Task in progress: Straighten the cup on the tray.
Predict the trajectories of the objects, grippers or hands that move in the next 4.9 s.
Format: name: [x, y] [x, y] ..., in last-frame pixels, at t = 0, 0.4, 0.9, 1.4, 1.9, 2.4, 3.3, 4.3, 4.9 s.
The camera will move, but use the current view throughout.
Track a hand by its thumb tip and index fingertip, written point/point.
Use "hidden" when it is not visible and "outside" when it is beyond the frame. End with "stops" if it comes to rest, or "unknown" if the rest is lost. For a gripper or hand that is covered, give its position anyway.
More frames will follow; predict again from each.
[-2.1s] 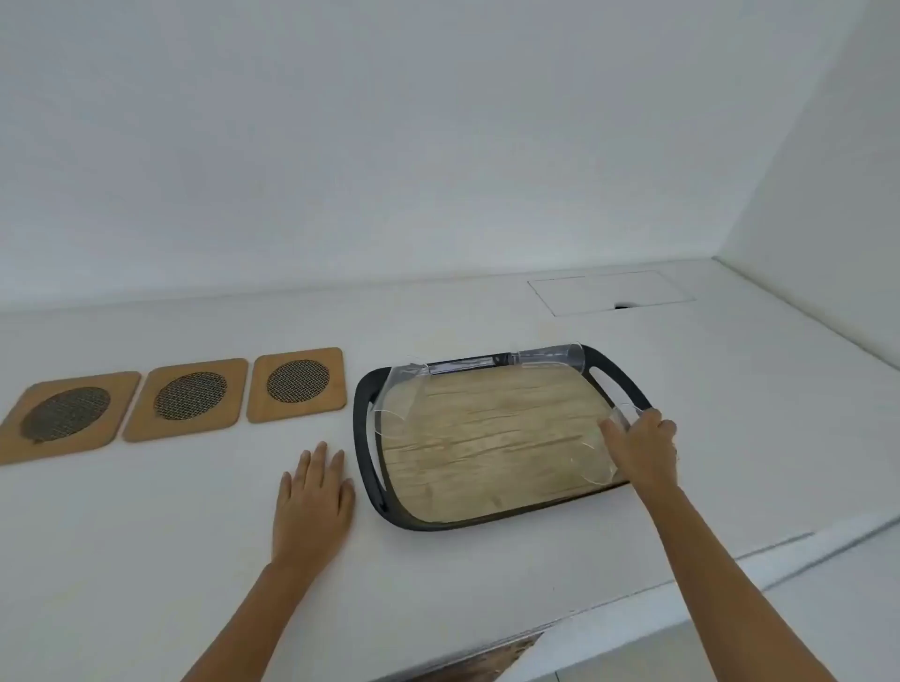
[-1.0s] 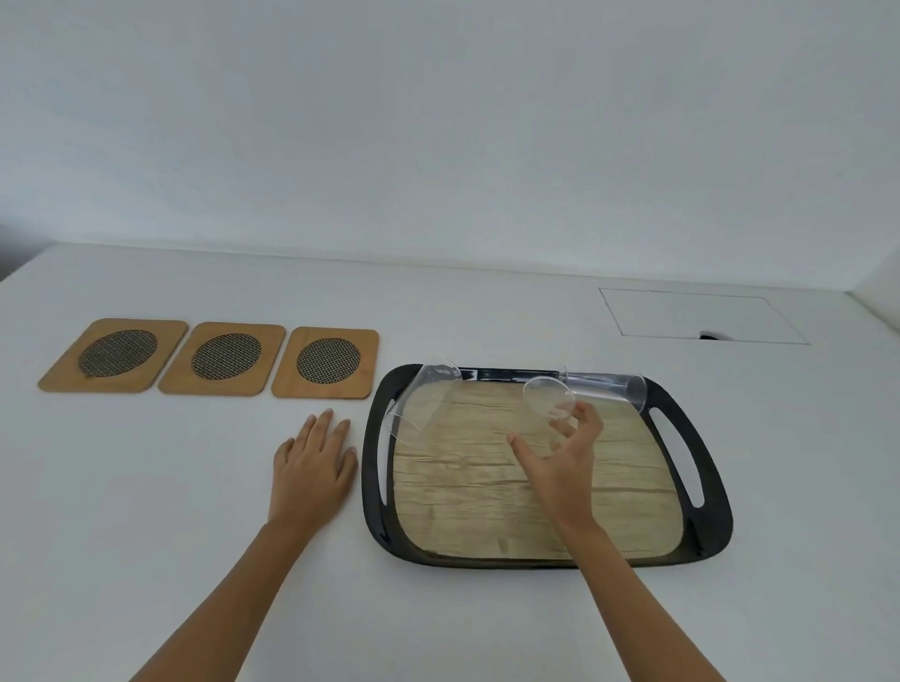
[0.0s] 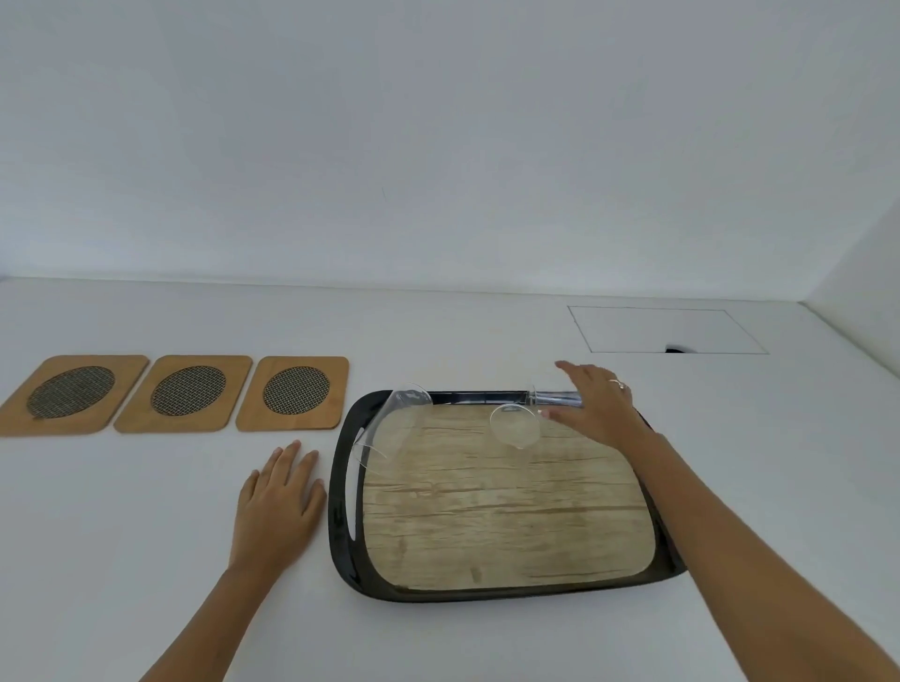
clear plastic cup: [565, 402] [562, 405] [609, 410] [614, 437] [613, 441] [613, 441] [613, 441] [613, 441] [588, 429]
clear plastic cup: [392, 426] [392, 426] [392, 426] [392, 426] [392, 426] [392, 426] [412, 409] [397, 434] [397, 434]
left hand: [319, 482]/[312, 463] [318, 484]/[311, 465] [317, 483]/[310, 467] [317, 485]/[309, 468] [317, 486]/[310, 469] [338, 419]/[337, 396] [434, 423]/[389, 363] [391, 443]/[346, 395] [284, 494]/[268, 464]
right hand: [547, 415]/[558, 367] [566, 420]/[534, 379] [585, 427]/[631, 392] [582, 453]/[629, 425] [582, 467]/[648, 434] [562, 537]/[559, 527] [565, 532]/[556, 526] [582, 528]/[579, 506] [562, 437]/[580, 402]

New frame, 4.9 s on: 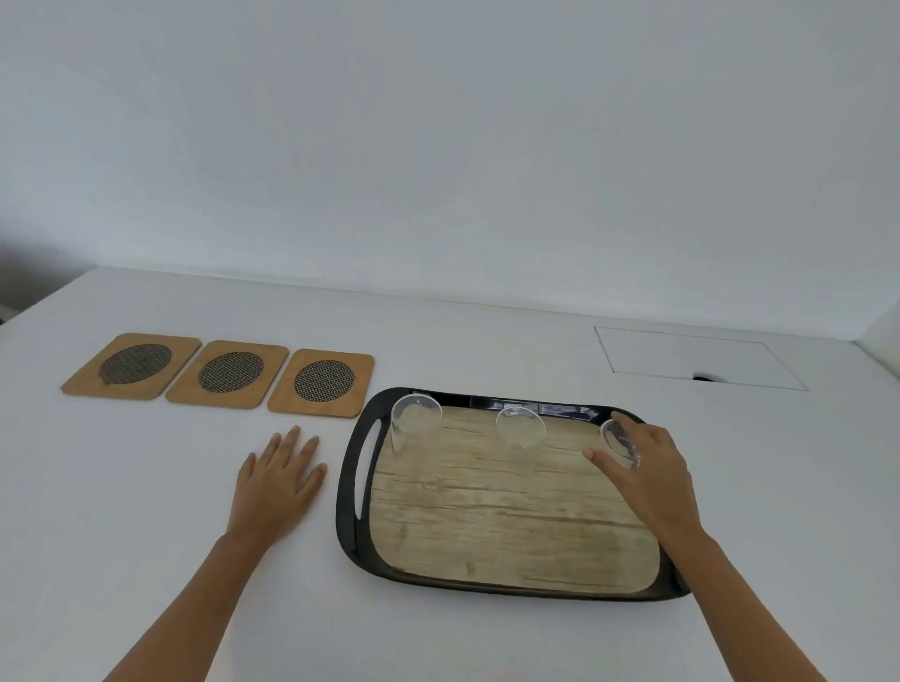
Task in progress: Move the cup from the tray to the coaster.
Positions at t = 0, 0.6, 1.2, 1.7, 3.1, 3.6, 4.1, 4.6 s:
clear plastic cup: [616, 450] [600, 380] [346, 334] [333, 348] stops
clear plastic cup: [415, 426] [415, 426] [415, 426] [415, 426] [428, 420] [279, 351] [221, 330] [230, 335]
left hand: [320, 466]/[309, 439] [325, 467]/[322, 447] [192, 442]/[208, 430] [190, 452]/[207, 430] [189, 450]/[206, 424] [163, 444]/[182, 431] [117, 440]/[146, 422] [117, 441]/[146, 422]
right hand: [587, 451]/[611, 421] [575, 361]/[620, 334] [325, 312]/[357, 287] [307, 330]/[338, 307] [407, 412]/[428, 378] [264, 331]/[289, 298] [195, 312]/[218, 286] [206, 315]/[230, 291]

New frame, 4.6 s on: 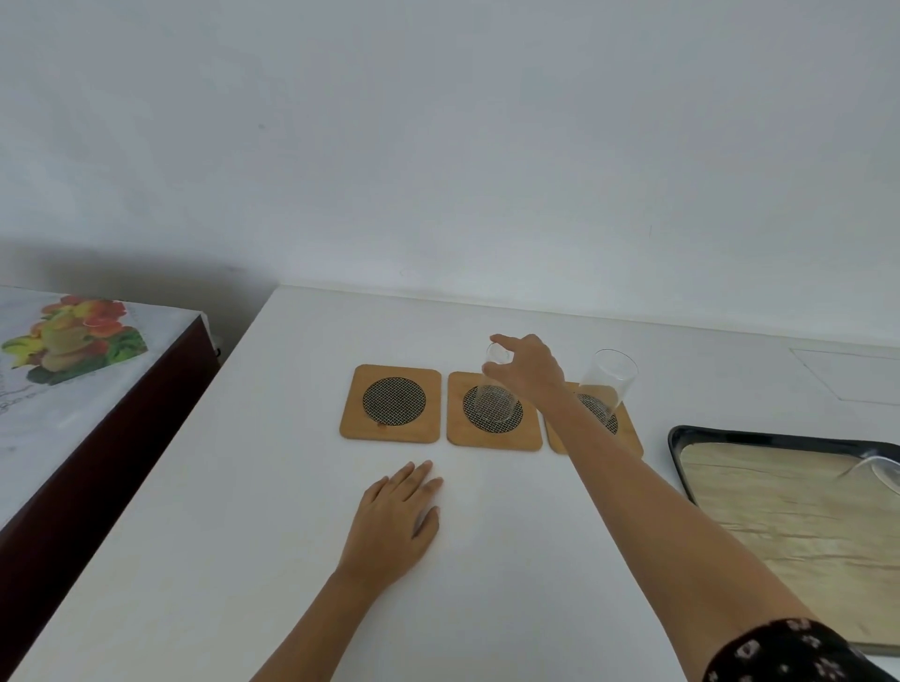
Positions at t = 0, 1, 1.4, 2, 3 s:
clear plastic cup: [875, 481] [875, 481] [882, 490] [631, 441] [391, 383]
left hand: [431, 511]/[436, 485] [435, 513]/[437, 486] [436, 515]/[437, 488] [457, 496]/[446, 455] [412, 411]/[382, 382]
right hand: [489, 366]/[492, 335] [802, 426]/[811, 408] [866, 486]/[860, 463] [632, 431]/[653, 388] [473, 490]/[488, 467]

